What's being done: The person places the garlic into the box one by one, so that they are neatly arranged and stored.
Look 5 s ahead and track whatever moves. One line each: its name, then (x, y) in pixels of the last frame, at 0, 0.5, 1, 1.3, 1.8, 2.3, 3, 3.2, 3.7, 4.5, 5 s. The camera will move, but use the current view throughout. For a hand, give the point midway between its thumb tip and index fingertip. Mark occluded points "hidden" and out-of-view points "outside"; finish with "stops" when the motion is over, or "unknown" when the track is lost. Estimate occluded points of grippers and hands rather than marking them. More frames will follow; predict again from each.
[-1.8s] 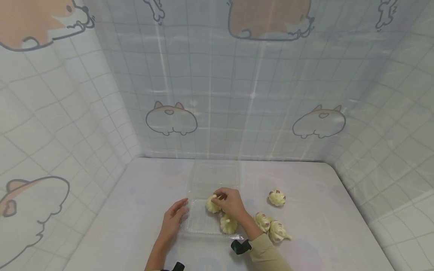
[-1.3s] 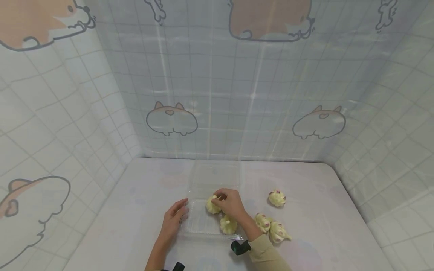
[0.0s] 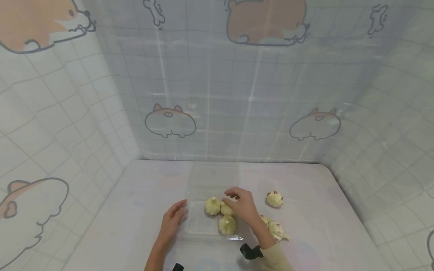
white garlic bulb: (276, 231) (276, 231) (276, 231) (276, 231) (276, 231) (276, 231) (274, 232) (272, 231) (265, 228) (236, 221) (225, 224)
right hand: (218, 199) (247, 205) (281, 217) (289, 227) (285, 236) (280, 237) (278, 241) (278, 238) (266, 222) (235, 214) (219, 216)

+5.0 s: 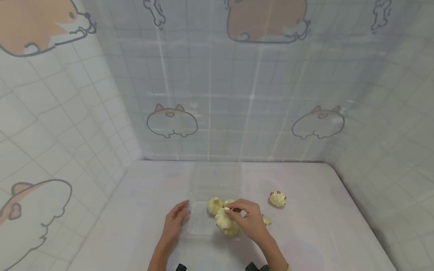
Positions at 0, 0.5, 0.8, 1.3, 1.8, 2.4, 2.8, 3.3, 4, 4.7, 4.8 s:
white garlic bulb: (224, 219) (216, 224) (213, 224) (214, 223) (215, 224) (214, 225) stops
right hand: (220, 213) (209, 218) (208, 220) (208, 219) (209, 219) (207, 220) (206, 221) (206, 222) stops

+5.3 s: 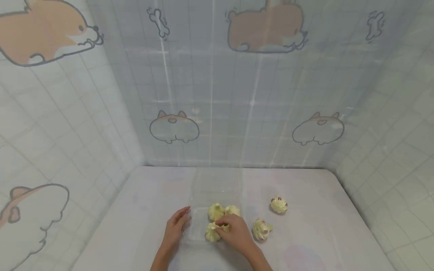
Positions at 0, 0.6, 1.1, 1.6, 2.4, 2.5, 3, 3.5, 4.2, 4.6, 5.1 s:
purple-streaked garlic bulb: (260, 230) (260, 230) (260, 230) (260, 230) (262, 228) (262, 228) (260, 224) (258, 224) (256, 222) (246, 218) (231, 223)
right hand: (209, 229) (238, 223) (268, 221) (273, 228) (264, 230) (264, 231) (262, 231) (258, 225) (250, 216) (240, 213) (220, 217)

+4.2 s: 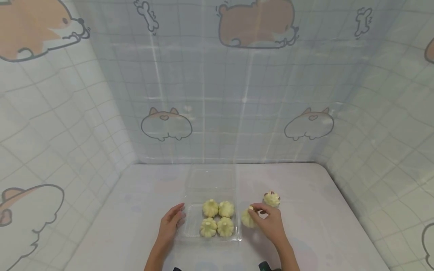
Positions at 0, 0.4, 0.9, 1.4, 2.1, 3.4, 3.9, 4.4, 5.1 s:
purple-streaked garlic bulb: (249, 218) (239, 215) (223, 220) (214, 213) (189, 217) (187, 225) (188, 227) stops
right hand: (244, 211) (233, 209) (214, 214) (205, 206) (178, 212) (176, 219) (178, 222) stops

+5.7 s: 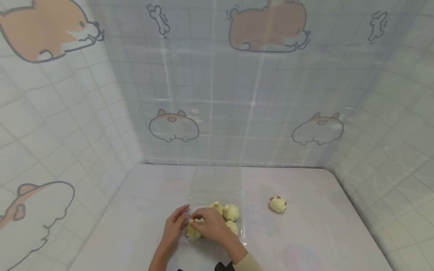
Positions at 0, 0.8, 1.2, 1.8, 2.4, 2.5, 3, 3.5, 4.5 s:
purple-spotted garlic bulb: (277, 204) (277, 204) (277, 204) (277, 204) (277, 203) (277, 203) (273, 201) (272, 203) (256, 205)
right hand: (184, 223) (223, 193) (253, 186) (278, 193) (275, 197) (274, 197) (269, 198) (267, 203) (252, 197)

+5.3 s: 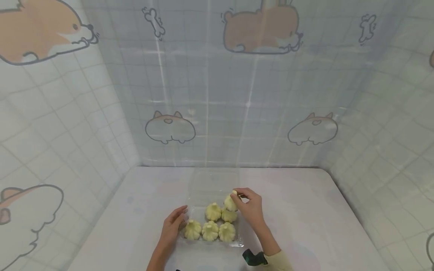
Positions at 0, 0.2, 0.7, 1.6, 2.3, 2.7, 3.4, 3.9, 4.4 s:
purple-spotted garlic bulb: (232, 202) (224, 202) (207, 206) (197, 207) stops
right hand: (226, 195) (217, 195) (198, 198) (188, 200) (186, 202) stops

